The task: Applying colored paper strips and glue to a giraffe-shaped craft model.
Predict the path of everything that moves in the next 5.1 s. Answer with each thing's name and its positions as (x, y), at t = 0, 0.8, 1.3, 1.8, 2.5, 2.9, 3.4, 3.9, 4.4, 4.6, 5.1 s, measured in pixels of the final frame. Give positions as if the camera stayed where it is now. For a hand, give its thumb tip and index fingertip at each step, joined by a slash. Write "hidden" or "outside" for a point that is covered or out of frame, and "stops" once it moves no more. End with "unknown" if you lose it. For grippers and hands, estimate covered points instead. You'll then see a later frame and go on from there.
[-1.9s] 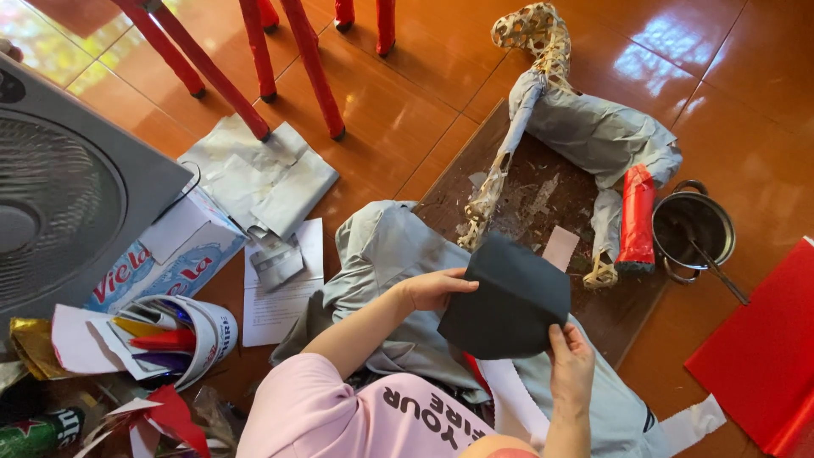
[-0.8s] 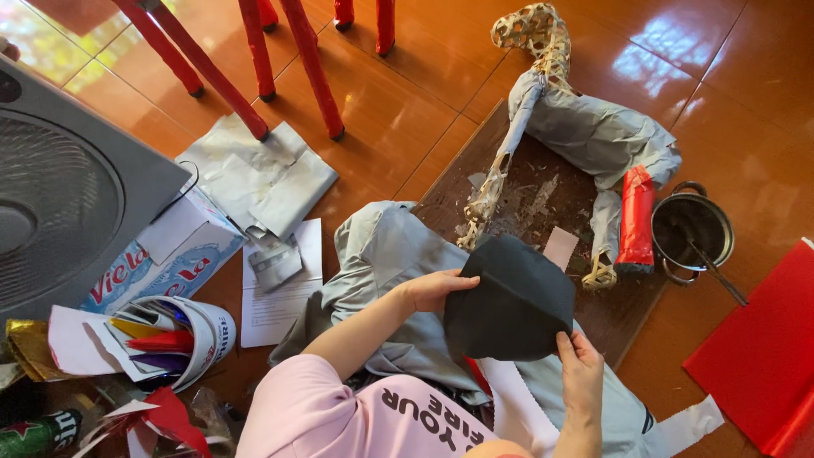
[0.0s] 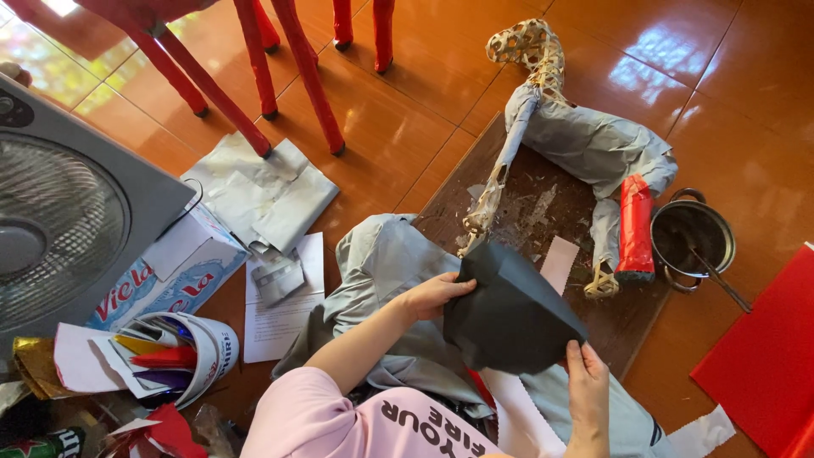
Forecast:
long red paper strip with white back: (481, 387) (481, 387) (481, 387) (481, 387) (481, 387) (481, 387) (481, 387) (481, 387) (481, 387) (483, 396) (489, 415)
left hand: (475, 281)/(486, 285) (475, 288)/(488, 282) (477, 293)/(491, 286) (478, 295)/(493, 290) (480, 301)/(495, 298) (479, 294)/(493, 291) (480, 287)/(488, 289) (482, 283)/(490, 286) (483, 286)/(493, 286) (482, 287)/(490, 288) (486, 319)/(501, 292)
right hand: (572, 339)/(561, 330) (551, 336)/(543, 326) (544, 339)/(533, 326) (546, 340)/(538, 329) (548, 344)/(541, 333) unknown

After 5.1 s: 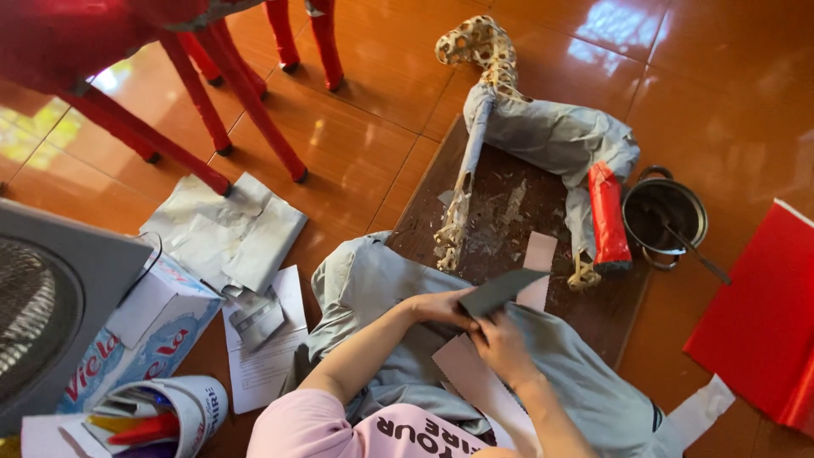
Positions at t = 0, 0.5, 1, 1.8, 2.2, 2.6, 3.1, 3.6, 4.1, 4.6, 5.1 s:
small square black paper sheet: (501, 291) (498, 297) (473, 302) (474, 311) (483, 302) (490, 303) (499, 301) (501, 298) (487, 284) (466, 247) (475, 256)
long red paper strip with white back: (488, 420) (497, 436) outside outside outside stops
paper-covered woven giraffe model: (544, 135) (544, 135) (544, 135) (544, 135) (544, 135) (544, 135) (544, 135) (544, 135) (544, 135) (544, 135) (556, 160)
left hand: (476, 325)/(487, 296) (472, 299)/(478, 301) (453, 307)/(456, 305) (454, 307)/(460, 304) (457, 308)/(461, 305) (462, 294)/(472, 300) (468, 284)/(480, 296) (471, 280)/(485, 293) (459, 267)/(470, 271) (451, 254)/(478, 263) (479, 273)/(473, 262)
right hand: (474, 330)/(475, 311) outside outside outside outside (530, 320)/(530, 305) (531, 332)/(535, 318) (531, 323)/(545, 294) (540, 309)/(559, 281) (496, 278)/(498, 270) (502, 238)/(508, 243)

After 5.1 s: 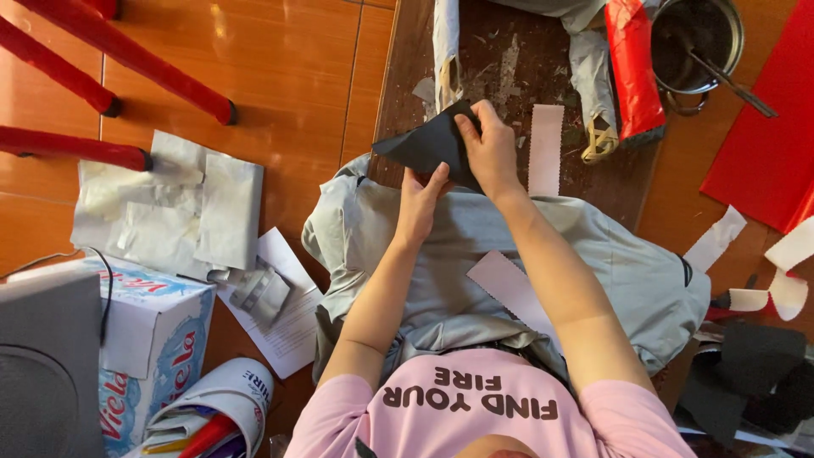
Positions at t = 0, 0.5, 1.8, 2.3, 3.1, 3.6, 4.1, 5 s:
small square black paper sheet: (432, 148) (446, 162) (433, 177) (437, 180) (421, 168) (406, 178) (404, 174) (425, 182)
long red paper strip with white back: (785, 280) (785, 280) (785, 280) (785, 280) (785, 280) outside outside (676, 208)
left hand: (444, 166)/(435, 151) (440, 149)/(419, 130) (432, 152)/(425, 133) (424, 137)/(442, 124) (432, 145)/(438, 144) (414, 157)/(419, 161) (413, 152)/(418, 153) (438, 166)/(432, 145)
right hand: (458, 114)/(469, 117) (445, 138)/(457, 140) (431, 175)/(410, 169) (437, 139)/(452, 99) (466, 133)/(479, 92) (792, 222)/(813, 225) (778, 213)/(784, 219) (654, 211)/(657, 208)

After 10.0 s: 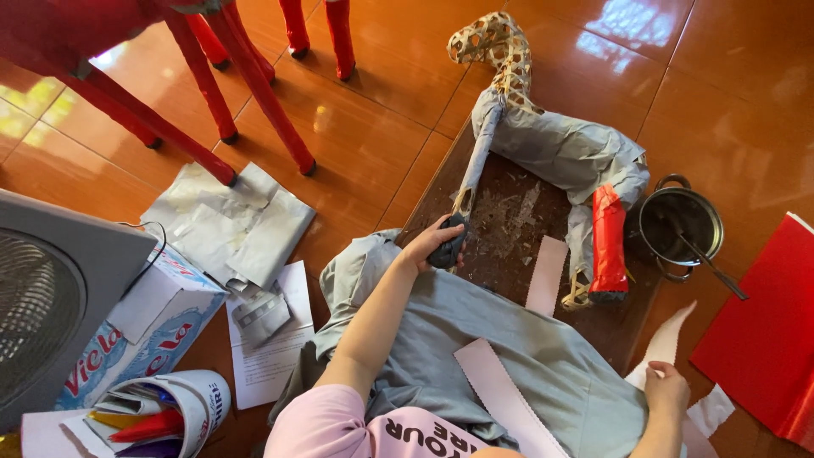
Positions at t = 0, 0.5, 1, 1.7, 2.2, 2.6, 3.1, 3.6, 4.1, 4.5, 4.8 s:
long red paper strip with white back: (656, 356) (668, 365) (674, 366) (666, 367) (664, 365) (661, 365) (695, 373) (704, 245) (680, 331) (679, 336) (638, 268)
right hand: (648, 367)/(651, 364) (657, 360)/(662, 363) (668, 371)/(696, 356) (667, 370)/(680, 365) (667, 376)/(680, 361) (670, 367)/(674, 367) (706, 380)/(716, 371) (712, 245)/(718, 239) (628, 235)/(650, 227) (632, 225)/(633, 227) (627, 222)/(640, 222)

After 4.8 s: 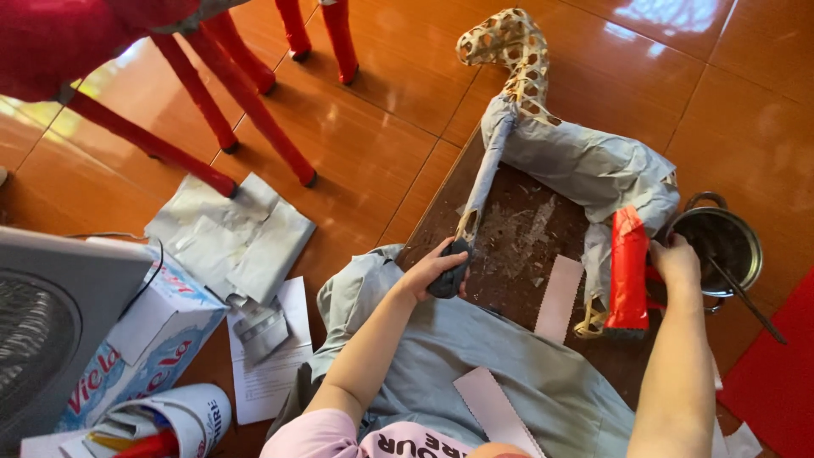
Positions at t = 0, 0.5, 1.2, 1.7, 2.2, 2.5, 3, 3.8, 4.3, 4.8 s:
small square black paper sheet: (449, 268) (454, 260) (483, 269) (488, 271) (485, 276) (481, 278) (483, 282) (492, 282) (492, 280) (477, 275)
long red paper strip with white back: (661, 286) (684, 306) (580, 335) (579, 325) (570, 304) (575, 310) (583, 319) (587, 320) (554, 279) (486, 167)
paper-covered woven giraffe model: (577, 160) (574, 155) (587, 202) hidden hidden hidden hidden hidden hidden hidden
left hand: (464, 252)/(467, 240) (469, 245)/(471, 233) (487, 234)/(501, 243) (471, 238)/(481, 241) (469, 241)/(474, 243) (467, 249)/(469, 252) (473, 263)/(478, 250) (499, 272)/(496, 262) (495, 262)/(473, 220) (566, 220)/(574, 210)
right hand: (650, 237)/(666, 236) (701, 254)/(695, 238) (508, 276)/(508, 254) (491, 281)/(487, 251) (524, 282)/(516, 289) (528, 280)/(529, 271) (527, 279)/(525, 274) (485, 251)/(481, 261) (492, 246)/(496, 240) (480, 259)/(501, 242)

